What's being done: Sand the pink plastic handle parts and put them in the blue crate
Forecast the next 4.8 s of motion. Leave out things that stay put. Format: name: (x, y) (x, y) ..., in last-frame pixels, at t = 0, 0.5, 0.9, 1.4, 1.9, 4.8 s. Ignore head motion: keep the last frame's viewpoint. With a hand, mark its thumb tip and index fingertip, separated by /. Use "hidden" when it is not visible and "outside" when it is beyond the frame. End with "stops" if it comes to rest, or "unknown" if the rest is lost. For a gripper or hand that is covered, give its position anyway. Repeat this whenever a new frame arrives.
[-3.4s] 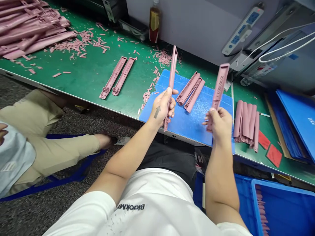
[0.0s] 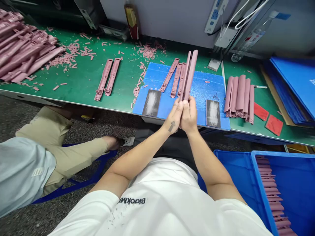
pink handle half: (185, 80) (237, 89) hidden hidden hidden hidden
pink handle half: (190, 79) (238, 88) (233, 91) (233, 91) (233, 91) hidden
pink handle half: (169, 75) (171, 75) (164, 64) (141, 61) (160, 69) (164, 82)
pink handle half: (182, 80) (182, 80) (181, 79) (180, 77) (168, 67) (162, 81)
left hand: (183, 102)/(189, 96) (168, 81)/(167, 80) (161, 78)/(161, 77) (146, 75)/(152, 86) (165, 92)/(168, 99) (160, 101)/(160, 97)
right hand: (188, 99)/(185, 94) (238, 91)/(246, 87) unknown

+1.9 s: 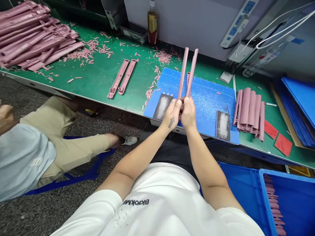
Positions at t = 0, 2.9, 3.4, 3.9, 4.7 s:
red sanding pad: hidden (196, 66) (193, 85) (187, 100) (180, 113)
pink handle half: (182, 77) (182, 93) (179, 96) (176, 110) (179, 113)
pink handle half: (191, 77) (182, 93) (180, 98) (177, 113) (180, 115)
left hand: (180, 99)/(182, 106) (172, 107)/(173, 103) (172, 106)/(170, 99) (172, 120)/(171, 112) (172, 124)/(171, 115)
right hand: (188, 97)/(180, 102) (186, 68)/(188, 68) (196, 88)/(192, 83) (189, 114)/(178, 103) (193, 112)/(181, 103)

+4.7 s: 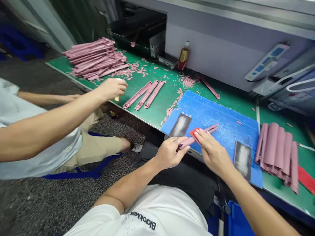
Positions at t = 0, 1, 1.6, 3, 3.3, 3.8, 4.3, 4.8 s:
red sanding pad: (195, 134) (196, 117) (201, 117) (309, 183) (311, 182) (226, 142) (200, 146) (228, 143)
pink handle half: (197, 136) (188, 126) (191, 128) hidden (202, 115) stops
pink handle half: (198, 139) (189, 128) (192, 131) hidden (202, 117) stops
pink handle pair: hidden (256, 135) (256, 135) (256, 145) (253, 136) (210, 147) (212, 155) (208, 150)
left hand: (188, 145)/(189, 136) (182, 136)/(180, 130) (185, 141)/(186, 132) (255, 127)/(258, 130) (223, 125)/(221, 120) (194, 152)/(191, 142) (195, 160)/(194, 151) (191, 152)/(190, 145)
right hand: (209, 136)/(199, 125) (201, 132)/(191, 118) (205, 130)/(195, 117) (308, 189)/(309, 176) (310, 189)/(310, 176) (230, 156)/(227, 138) (219, 159)/(209, 141) (230, 154)/(223, 138)

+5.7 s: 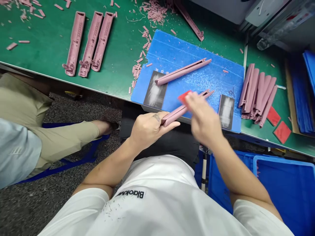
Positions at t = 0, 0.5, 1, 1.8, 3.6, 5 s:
red sanding pad: (185, 98) (213, 90) (272, 134) (280, 137) hidden (212, 102)
pink handle pair: (187, 108) (184, 107) (192, 79) hidden (197, 64) (197, 64)
pink handle pair: hidden (248, 85) (248, 85) (237, 94) (196, 106) (187, 114)
left hand: (177, 124)/(170, 116) (170, 118)/(167, 114) (175, 87)/(172, 73) (250, 76)/(256, 78) (176, 117)/(175, 108) (178, 124)/(175, 112)
right hand: (194, 114)/(180, 95) (215, 102)/(207, 86) (268, 137)/(273, 125) (276, 138)/(281, 129) (245, 98)/(244, 77) (215, 115)/(212, 98)

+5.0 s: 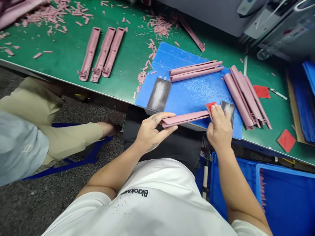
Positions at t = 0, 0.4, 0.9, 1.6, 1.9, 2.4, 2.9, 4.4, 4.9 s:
red sanding pad: (211, 109) (213, 111) (213, 112) (213, 116) (213, 116) (214, 118) (165, 114) (211, 135) (213, 145)
pink handle pair: (186, 119) (184, 120) (183, 119) (179, 115) (180, 115) (148, 125) (154, 143) hidden (99, 62)
left hand: (177, 128)/(175, 117) (175, 129)/(171, 117) (171, 128)/(165, 120) (166, 121)/(163, 110) (166, 122)/(163, 110) (146, 98)/(156, 99) (178, 129)/(171, 129) unknown
right hand: (214, 121)/(211, 104) (214, 124)/(213, 107) (213, 124)/(212, 108) (212, 128)/(211, 111) (212, 128)/(211, 111) (212, 124)/(212, 107) (173, 124)/(159, 118) (212, 144)/(220, 137) (212, 151)/(223, 146)

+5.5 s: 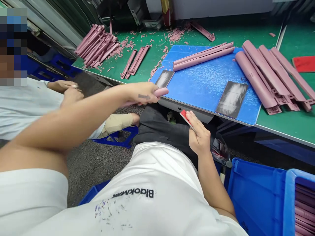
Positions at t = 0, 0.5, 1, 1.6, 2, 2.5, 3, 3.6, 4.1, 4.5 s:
red sanding pad: (187, 119) (164, 96) (171, 106) (193, 81) (178, 72) (165, 84) (198, 79) (140, 87) (200, 74) (283, 85)
pink handle pair: (143, 98) (139, 119) (136, 79) (155, 84) (150, 83) (152, 86) (160, 84) (161, 85) (164, 86) (196, 66)
left hand: (156, 105)/(156, 102) (155, 123)/(157, 117) (136, 52)/(141, 64) (146, 88)/(147, 86) (149, 92)/(147, 80) (150, 97)/(145, 83) (148, 93)/(149, 86) (149, 93)/(151, 92) (151, 94)/(153, 89) (183, 74)/(187, 64)
right hand: (193, 129)/(185, 114) (175, 109)/(159, 93) (178, 116)/(170, 99) (199, 91)/(191, 74) (182, 88)/(171, 71) (179, 94)/(166, 77) (198, 90)/(196, 77) (159, 89)/(147, 81) (201, 85)/(195, 73) (276, 95)/(288, 75)

